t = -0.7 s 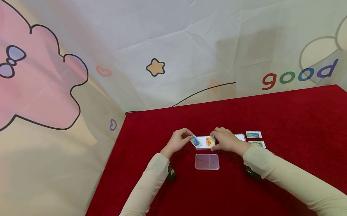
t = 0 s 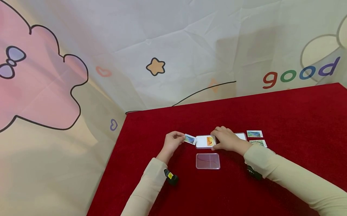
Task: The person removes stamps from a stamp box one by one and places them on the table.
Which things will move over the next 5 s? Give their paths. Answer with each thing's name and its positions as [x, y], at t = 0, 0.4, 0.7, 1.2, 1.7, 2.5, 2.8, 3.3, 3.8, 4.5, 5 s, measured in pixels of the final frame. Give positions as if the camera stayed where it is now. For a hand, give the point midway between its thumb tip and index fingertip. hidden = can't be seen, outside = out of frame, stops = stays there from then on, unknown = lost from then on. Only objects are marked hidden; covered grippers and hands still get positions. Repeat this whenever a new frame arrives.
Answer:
blue-green landscape stamp: [190, 139] [187, 143] [186, 146] [186, 147] [186, 147] [186, 148] [187, 148] [187, 148] [187, 148] hidden hidden
left hand: [186, 134] [183, 138] [182, 142] [182, 144] [182, 145] [182, 143] [183, 139] [191, 138] [197, 136] [205, 137] [208, 138]

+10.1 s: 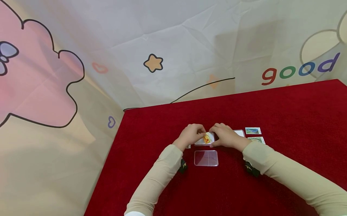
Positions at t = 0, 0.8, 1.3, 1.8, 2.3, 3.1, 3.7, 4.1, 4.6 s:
orange-yellow stamp: [207, 139] [203, 133] [198, 129] [191, 130] [186, 132] stops
left hand: [205, 132] [199, 129] [194, 127] [188, 127] [183, 130] stops

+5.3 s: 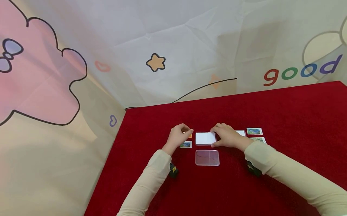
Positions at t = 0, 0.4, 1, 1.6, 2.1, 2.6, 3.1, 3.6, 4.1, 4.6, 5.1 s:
clear plastic box lid: [207, 158] [207, 158] [207, 158] [207, 158] [207, 158] [207, 158] [208, 158] [207, 154] [206, 147] [206, 143] [206, 139]
left hand: [192, 129] [195, 131] [200, 144] [204, 153] [201, 156] [201, 155] [201, 156] [200, 152] [199, 145] [199, 141] [200, 137]
right hand: [210, 137] [208, 137] [210, 145] [212, 154] [212, 155] [213, 156] [214, 157] [214, 152] [213, 146] [212, 141] [212, 137]

